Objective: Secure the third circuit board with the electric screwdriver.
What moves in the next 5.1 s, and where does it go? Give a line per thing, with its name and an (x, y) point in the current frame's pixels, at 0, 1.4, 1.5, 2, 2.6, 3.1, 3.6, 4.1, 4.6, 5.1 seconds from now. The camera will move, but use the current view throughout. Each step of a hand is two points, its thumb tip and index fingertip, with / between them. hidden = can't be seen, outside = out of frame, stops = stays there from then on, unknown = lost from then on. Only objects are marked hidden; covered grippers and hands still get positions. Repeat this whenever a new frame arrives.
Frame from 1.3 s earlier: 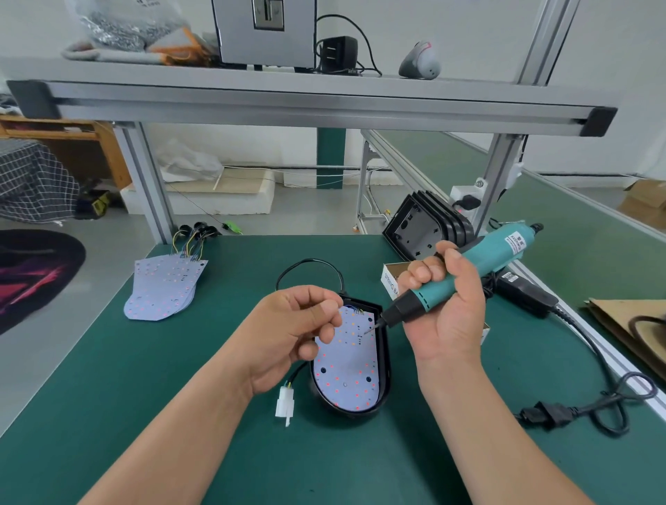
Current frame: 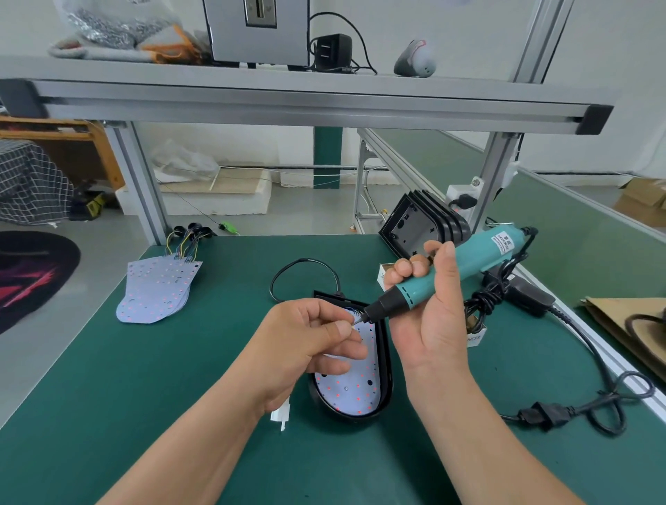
teal electric screwdriver: (450, 270) (457, 263) (455, 262) (421, 252) (450, 252) (441, 268) (444, 269) (456, 262) (465, 260) (460, 258)
left hand: (345, 328)/(346, 324) (323, 335)/(309, 341) (323, 336)/(309, 341) (322, 337)/(307, 338) (327, 330)/(303, 336) (282, 296)/(291, 284) (305, 278)/(310, 293) (330, 300)/(331, 306) (339, 322)/(344, 315) (346, 329)/(347, 321)
right hand: (441, 244)/(425, 248) (422, 252)/(429, 255) (420, 252)/(426, 254) (381, 258)/(386, 254) (406, 247)/(406, 238) (410, 254)/(407, 250) (413, 252)/(410, 248) (428, 244)/(424, 242) (440, 239)/(435, 237) (432, 240)/(428, 238)

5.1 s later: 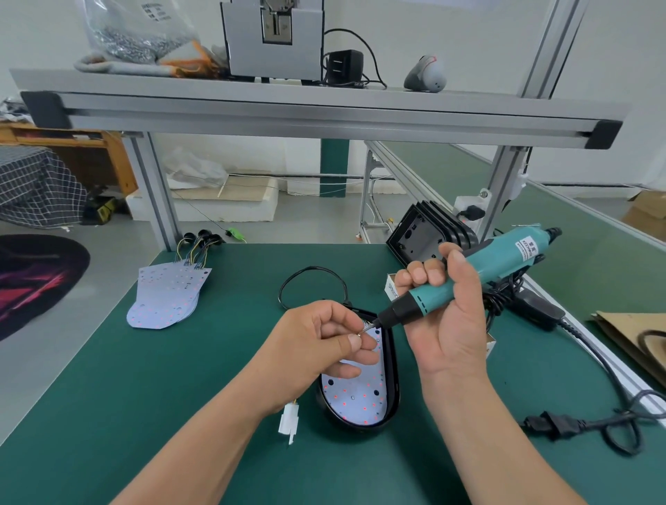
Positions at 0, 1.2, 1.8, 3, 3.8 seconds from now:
teal electric screwdriver: (470, 271) (467, 277) (423, 264) (389, 257) (403, 255)
left hand: (355, 339)/(355, 331) (323, 314)/(315, 307) (336, 354)/(332, 350) (336, 353)/(326, 353) (336, 354)/(325, 354)
right hand: (443, 252)/(438, 250) (440, 257)/(437, 258) (391, 253)/(397, 251) (353, 264)/(355, 250) (369, 250)/(371, 242)

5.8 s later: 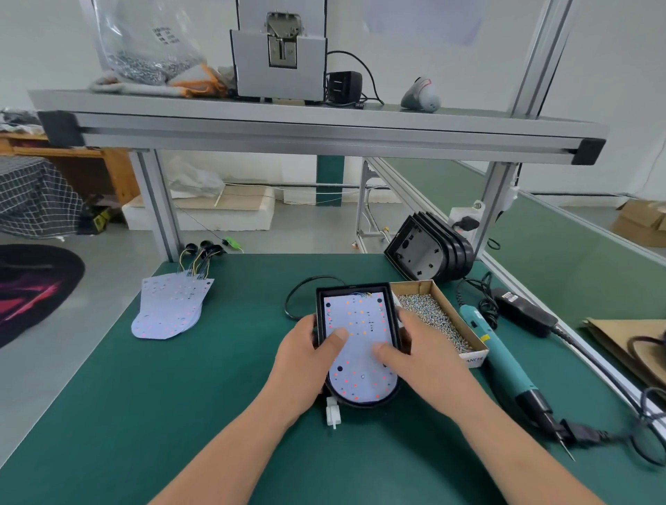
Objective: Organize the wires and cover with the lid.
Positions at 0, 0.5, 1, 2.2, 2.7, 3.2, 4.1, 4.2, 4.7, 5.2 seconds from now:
black casing with circuit board and cable: (358, 345) (360, 333) (355, 373) (350, 376) (349, 380) (350, 381) (352, 380) (351, 381) (351, 381) (364, 372)
left hand: (340, 328)/(341, 331) (302, 297)/(334, 317) (313, 296)/(339, 300) (337, 326)/(351, 328) (334, 348)/(337, 352) (325, 350)/(334, 352) (337, 344)/(340, 353) (337, 346)/(340, 355) (330, 353)/(340, 355) (363, 387)/(338, 313)
right hand: (377, 346)/(380, 324) (393, 350)/(381, 327) (368, 413)/(361, 366) (352, 292)/(346, 305) (361, 290)/(357, 303) (366, 291)/(361, 303) (353, 300)/(353, 298) (356, 300)/(356, 300) (360, 298)/(359, 299) (379, 287)/(376, 290)

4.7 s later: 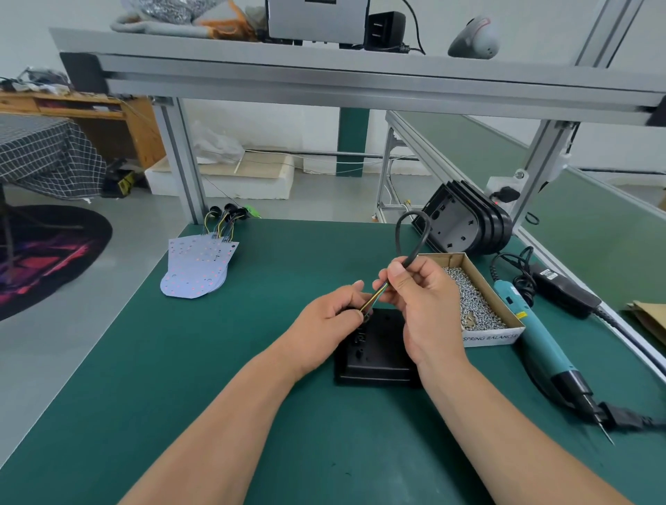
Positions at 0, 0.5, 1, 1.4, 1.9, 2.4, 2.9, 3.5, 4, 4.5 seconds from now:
black casing with circuit board and cable: (379, 350) (393, 342) (395, 339) (393, 338) (397, 340) (397, 340) (392, 334) (393, 338) stops
left hand: (358, 321)/(369, 324) (394, 356)/(366, 282) (383, 361)/(372, 289) (374, 343)/(355, 285) (374, 336)/(362, 285) (376, 337)/(377, 299) (371, 334)/(354, 275) (366, 318)/(357, 282) (367, 318)/(358, 284) (366, 318)/(367, 291)
right hand: (391, 267)/(391, 267) (412, 257)/(409, 260) (409, 258)/(432, 225) (381, 300)/(368, 284) (378, 294)/(370, 282) (371, 295)/(360, 287) (376, 295)/(363, 275) (373, 285)/(365, 274) (373, 289)/(364, 282) (380, 297)/(371, 291)

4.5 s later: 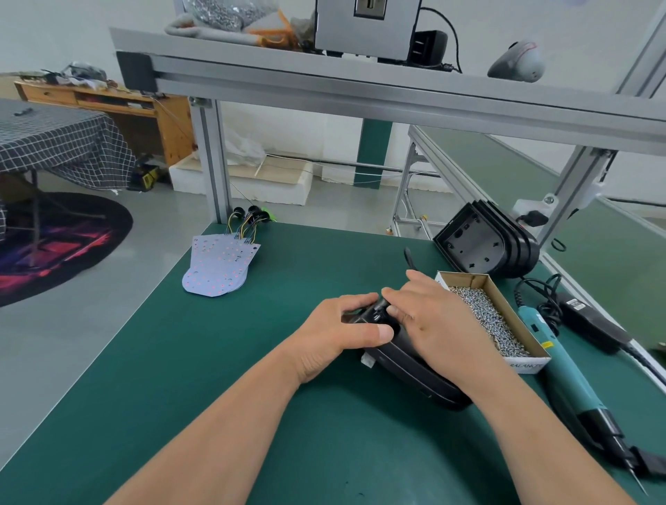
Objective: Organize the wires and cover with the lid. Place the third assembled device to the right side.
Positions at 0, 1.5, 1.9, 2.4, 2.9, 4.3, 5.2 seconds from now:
black casing with circuit board and cable: (411, 359) (383, 347) (393, 341) (391, 329) (391, 321) outside outside
left hand: (388, 333)/(389, 304) (349, 272)/(374, 287) (355, 264)/(377, 281) (362, 261)/(375, 286) (326, 252)/(368, 277) (314, 263)/(339, 287) (317, 264)/(341, 287)
right hand: (402, 312)/(393, 305) (403, 325)/(407, 324) (410, 298)/(404, 266) (380, 369)/(379, 311) (413, 322)/(401, 315) outside outside

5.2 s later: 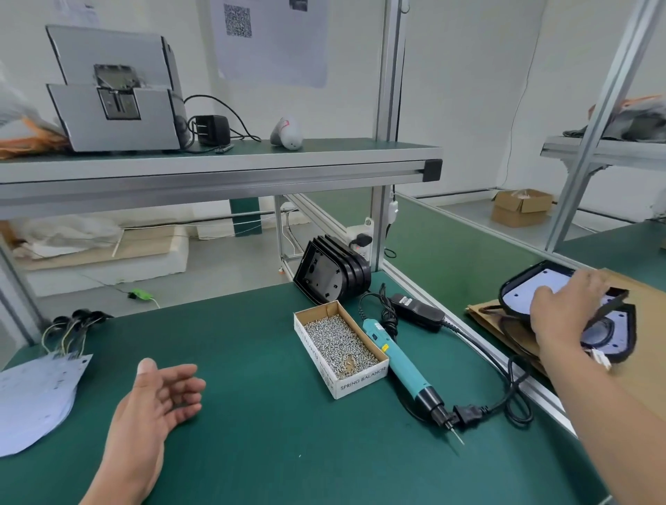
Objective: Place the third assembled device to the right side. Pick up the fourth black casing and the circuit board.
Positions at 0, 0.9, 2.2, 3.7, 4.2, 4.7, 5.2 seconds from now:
black casing with circuit board and cable: (546, 291) (498, 301) (498, 301) (498, 301) (498, 301) hidden hidden
empty black casing: (319, 274) (318, 275) (312, 261) (232, 393) (226, 399) (213, 397) (190, 383)
white circuit board with wires: (33, 401) (33, 401) (33, 401) (35, 394) (75, 395) (82, 396) (82, 393)
left hand: (144, 363)/(192, 371) (153, 363)/(197, 372) (150, 364)/(197, 373) (52, 418)/(47, 424) (90, 409)/(43, 413) (82, 420)/(47, 396) (71, 424)/(54, 394)
right hand: (549, 297)/(575, 279) (348, 285)/(336, 284) (358, 282)/(344, 280) (258, 457)/(275, 446) (235, 463)/(265, 448) (238, 436)/(255, 431) (199, 400)/(207, 406)

